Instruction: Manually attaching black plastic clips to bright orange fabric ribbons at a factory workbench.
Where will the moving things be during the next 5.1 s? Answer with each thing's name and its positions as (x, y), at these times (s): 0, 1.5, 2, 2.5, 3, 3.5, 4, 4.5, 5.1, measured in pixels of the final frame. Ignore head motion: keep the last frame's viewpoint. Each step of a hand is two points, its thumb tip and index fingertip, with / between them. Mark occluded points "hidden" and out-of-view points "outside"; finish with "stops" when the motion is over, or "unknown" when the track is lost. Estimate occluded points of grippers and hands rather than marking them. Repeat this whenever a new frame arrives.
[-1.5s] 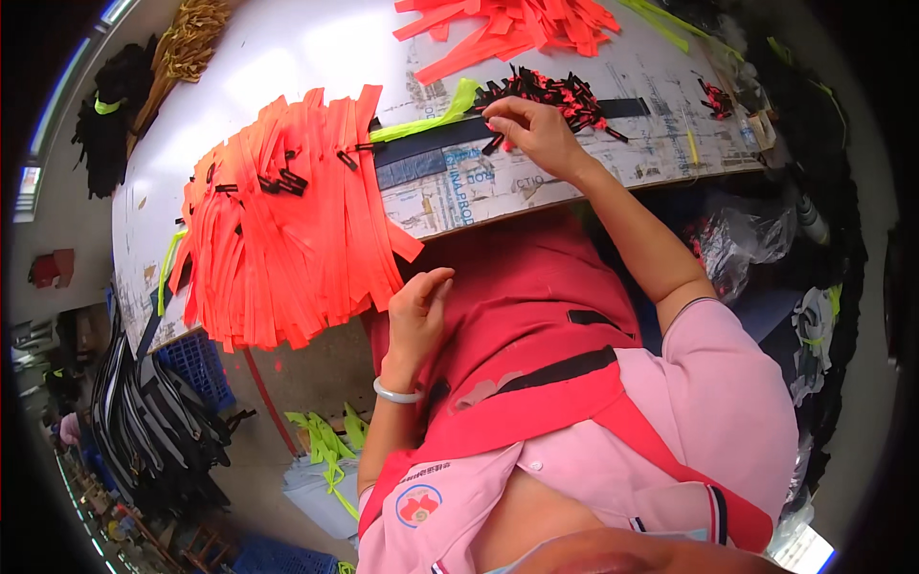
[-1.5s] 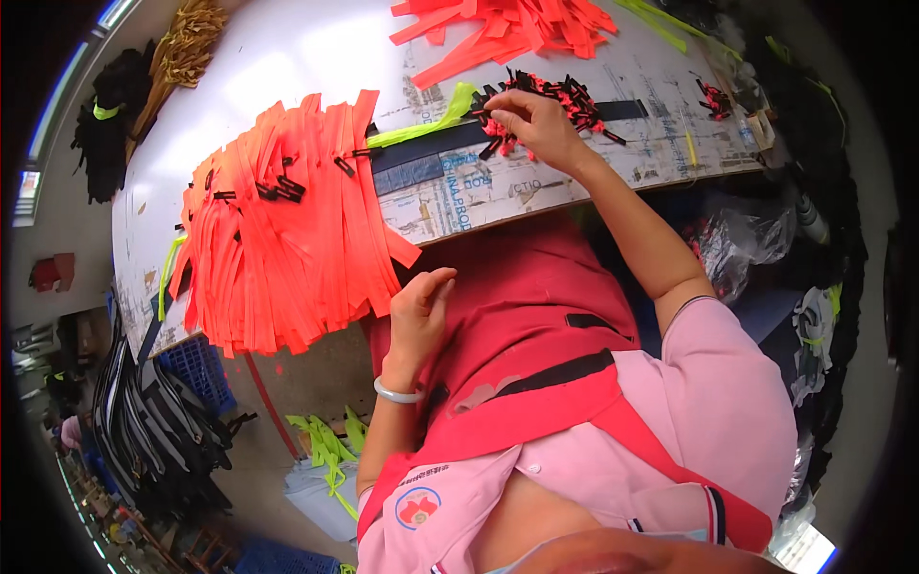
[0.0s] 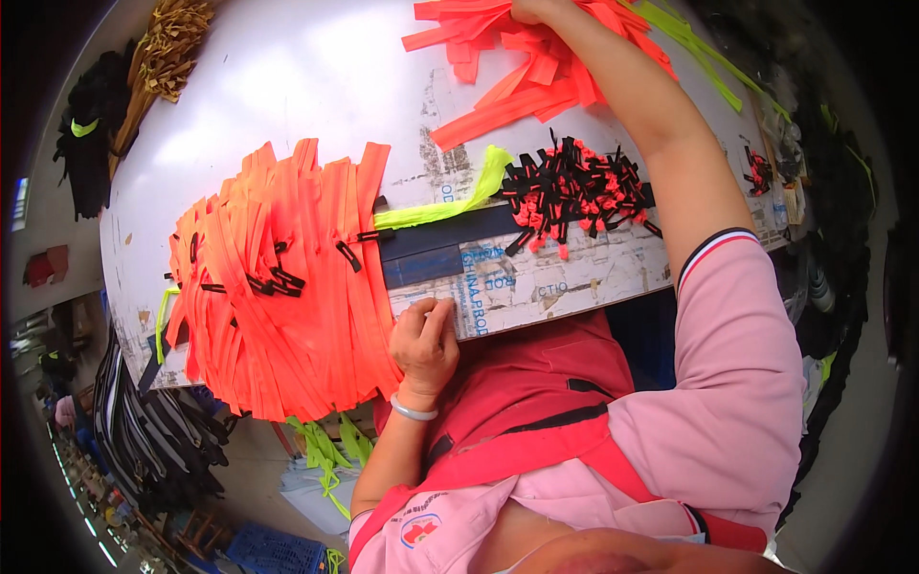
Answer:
bundle of orange ribbons: (524, 36) (403, 424) (382, 436) (405, 426) (396, 435) (401, 457) (363, 503) (384, 448) (409, 455)
left hand: (447, 313)/(448, 302) (416, 363)/(441, 342) (419, 376)/(423, 358) (442, 378)/(446, 376) (443, 383)/(439, 375) (437, 374)/(439, 367) (368, 427)/(378, 426) (401, 378)/(405, 371) (423, 393)/(422, 386)
right hand: (513, 3)/outside (407, 399)/(412, 390) (420, 365)/(407, 356) (388, 382)/(374, 341) (390, 391)/(347, 341) (422, 400)/(409, 396) (425, 425)/(390, 376) (416, 399)/(395, 364) (402, 404)/(371, 413)

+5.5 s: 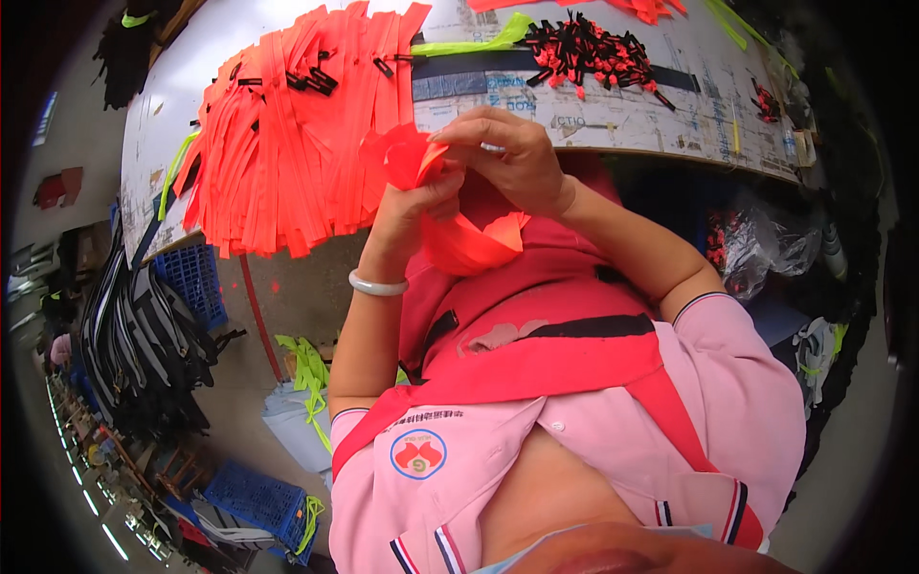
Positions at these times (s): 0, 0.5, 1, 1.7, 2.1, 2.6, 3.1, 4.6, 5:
bundle of orange ribbons: (428, 187) (422, 184) (390, 187) (430, 205) (428, 207) (433, 205) (426, 209) (417, 201) (418, 208)
handful of black clips: (560, 50) (560, 50) (560, 50) (560, 50) (560, 50) (565, 48) (582, 60) (501, 184) (493, 224)
black clip with orange slider: hidden hidden hidden hidden hidden hidden hidden (454, 145) (434, 195)
left hand: (456, 178)/(449, 169) (421, 174)/(448, 170) (411, 160)/(422, 155) (443, 189)/(441, 188) (444, 191)/(445, 193) (456, 197)/(460, 198) (449, 205)/(453, 201) (443, 190)/(440, 167) (441, 202)/(442, 185)
right hand: (455, 154)/(441, 141) (449, 145)/(444, 139) (451, 155)/(444, 151) (456, 192)/(461, 186) (508, 106)/(521, 101) (509, 67)/(530, 45) (577, 29)/(566, 35) (473, 152)/(466, 179) (453, 204)/(450, 222)

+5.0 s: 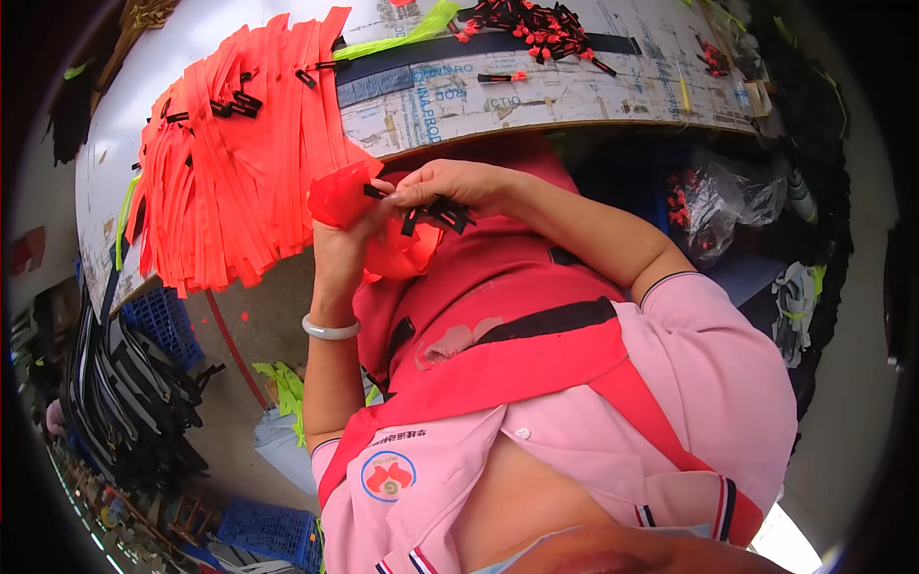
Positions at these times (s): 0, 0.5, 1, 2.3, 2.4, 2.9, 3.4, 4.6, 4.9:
bundle of orange ribbons: (362, 208) (338, 209) (348, 210) (360, 204) (362, 204) (379, 208) (381, 210) (341, 218) (345, 220)
handful of black clips: (438, 215) (473, 209) (450, 207) (410, 208) (414, 216) (421, 222) (429, 219) (484, 215) (479, 209)
black clip with orange slider: (378, 192) (356, 187) (374, 188) (378, 175) (381, 177) hidden hidden (395, 220) (395, 223)
left hand: (385, 198)/(383, 181) (364, 196)/(364, 180) (381, 201)/(379, 178) (380, 191)/(385, 182) (378, 194)/(381, 183) (391, 197)/(396, 185) (393, 195)/(395, 190) (367, 206)/(369, 194) (368, 210)/(367, 198)
right hand: (397, 199)/(397, 217) (434, 175)/(456, 209) (410, 172)/(399, 186) (392, 165)/(387, 167) (392, 171)/(386, 173) (393, 180)/(399, 187) (392, 189)/(409, 198) (463, 210)/(467, 196) (470, 212)/(481, 203)

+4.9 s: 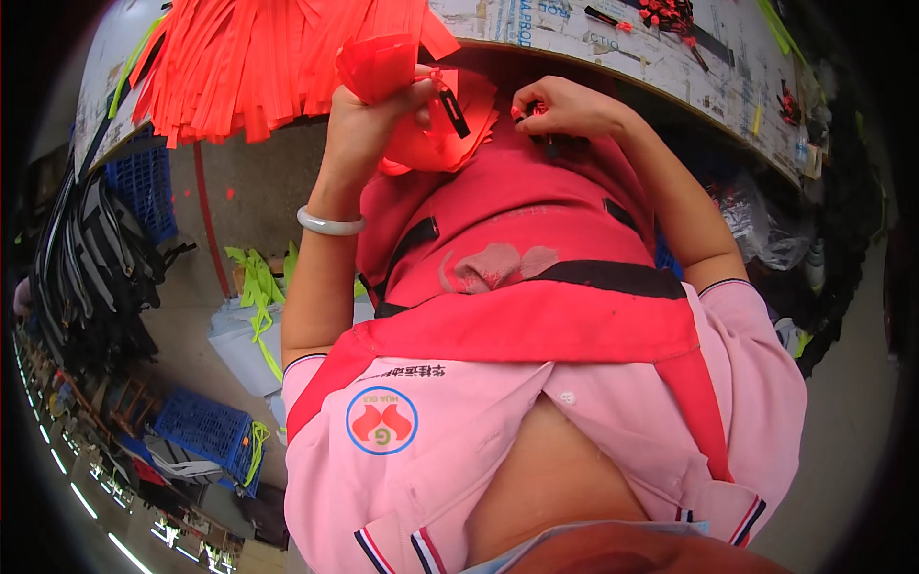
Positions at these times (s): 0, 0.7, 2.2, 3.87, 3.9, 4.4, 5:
bundle of orange ribbons: (395, 89) (426, 90) (429, 101) (408, 90) (402, 88) stops
handful of black clips: (543, 129) (513, 119) (531, 118) (511, 114) (516, 105) (521, 117) (527, 124)
black clip with orange slider: (452, 109) (480, 111) (471, 110) (451, 123) (450, 122) (433, 124) (442, 133)
black clip with orange slider: hidden hidden (484, 120) hidden hidden (468, 108) (473, 120)
left hand: (428, 85)/(429, 73) (456, 90)/(459, 80) (453, 99)/(459, 87) (439, 92)/(443, 82) (438, 92)/(441, 82) (432, 88)/(437, 75) (438, 98)/(442, 90)
right hand: (523, 133)/(537, 129) (476, 78)/(476, 81) (489, 74)/(479, 80) (477, 73)/(472, 72) (478, 66)/(469, 64) (465, 85)/(467, 88) (462, 103)/(470, 105)

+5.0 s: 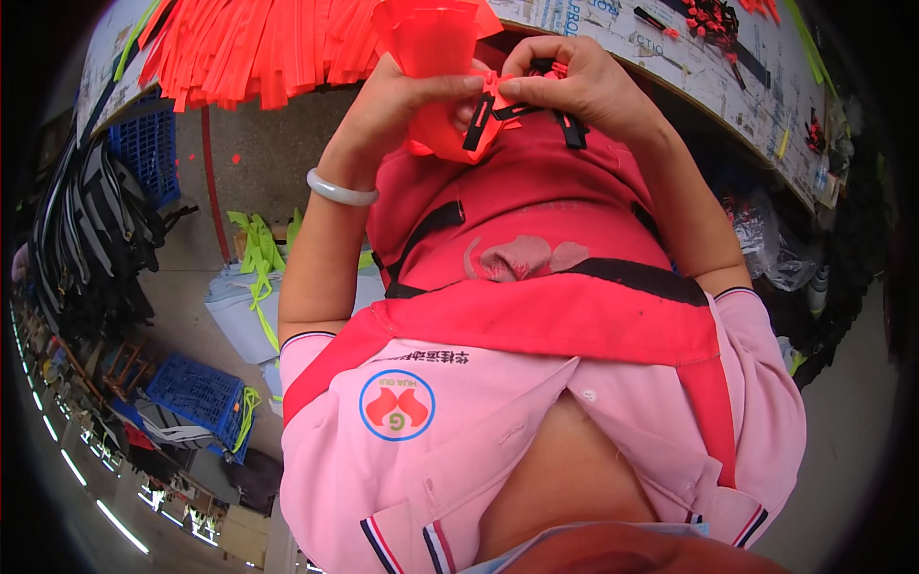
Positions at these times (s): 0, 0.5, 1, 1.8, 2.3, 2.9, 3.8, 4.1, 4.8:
bundle of orange ribbons: (435, 60) (439, 62) (461, 73) (465, 70) (463, 72) (471, 80) (442, 68) (371, 51) (361, 78)
handful of black clips: (569, 121) (543, 113) (531, 122) (535, 122) (533, 127) (535, 124) (537, 129) (518, 140) (507, 14)
black clip with orange slider: (478, 119) (459, 100) (461, 117) (465, 121) (466, 123) (464, 116) (451, 116) (448, 116) hidden
black clip with orange slider: (513, 109) (499, 89) (489, 105) (493, 105) (492, 109) (494, 105) (492, 113) hidden hidden
single orange ribbon: hidden hidden hidden hidden hidden hidden hidden (474, 65) (434, 3)
left hand: (478, 82)/(482, 73) (471, 71)/(475, 58) (477, 75)/(491, 62) (482, 76)/(498, 63) (481, 73)/(496, 58) (479, 80)/(500, 73) (482, 69)/(482, 59) (427, 41)/(438, 34) (380, 47)/(398, 45)
right hand: (504, 90)/(510, 93) (503, 66)/(497, 62) (491, 90)/(492, 67) (497, 85)/(497, 68) (494, 88)/(497, 68) (499, 79)/(500, 67) (492, 90)/(494, 76) (473, 121)/(463, 102) outside

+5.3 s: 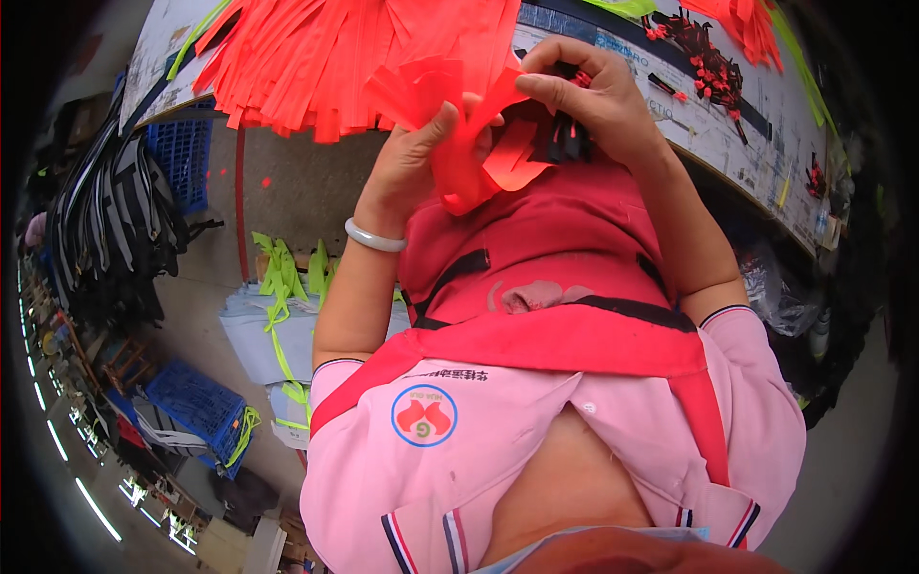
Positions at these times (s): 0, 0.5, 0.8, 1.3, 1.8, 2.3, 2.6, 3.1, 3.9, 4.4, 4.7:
bundle of orange ribbons: (442, 122) (469, 117) (471, 121) (505, 141) (479, 129) (485, 136) (499, 146) (466, 138) (493, 149) (472, 135) (447, 127)
handful of black clips: (569, 129) (550, 154) (548, 162) (538, 172) (594, 138) (567, 163) (553, 164) (573, 153) (560, 171) (563, 180) (559, 162)
black clip with orange slider: hidden hidden hidden hidden (516, 126) (517, 137) (526, 139) (544, 143) (508, 159) (480, 147) (463, 147)
left hand: (462, 101)/(487, 103) (503, 121)/(500, 109) (502, 119)/(500, 109) (518, 130)/(517, 112) (517, 139)/(521, 124) (517, 148)/(519, 133) (527, 148)/(522, 134) (496, 134)/(499, 112) (514, 151)/(526, 131) (498, 138)/(501, 113) (488, 132)/(495, 113)
right hand: (527, 86)/(522, 83) (517, 108)/(516, 108) (518, 112)/(519, 107) (505, 135)/(502, 141) (550, 91)/(521, 90) (525, 124)/(515, 127) (525, 124)/(517, 123) (549, 117)/(526, 111) (536, 122)/(529, 124) (522, 140)/(512, 140) (526, 117)/(513, 119)

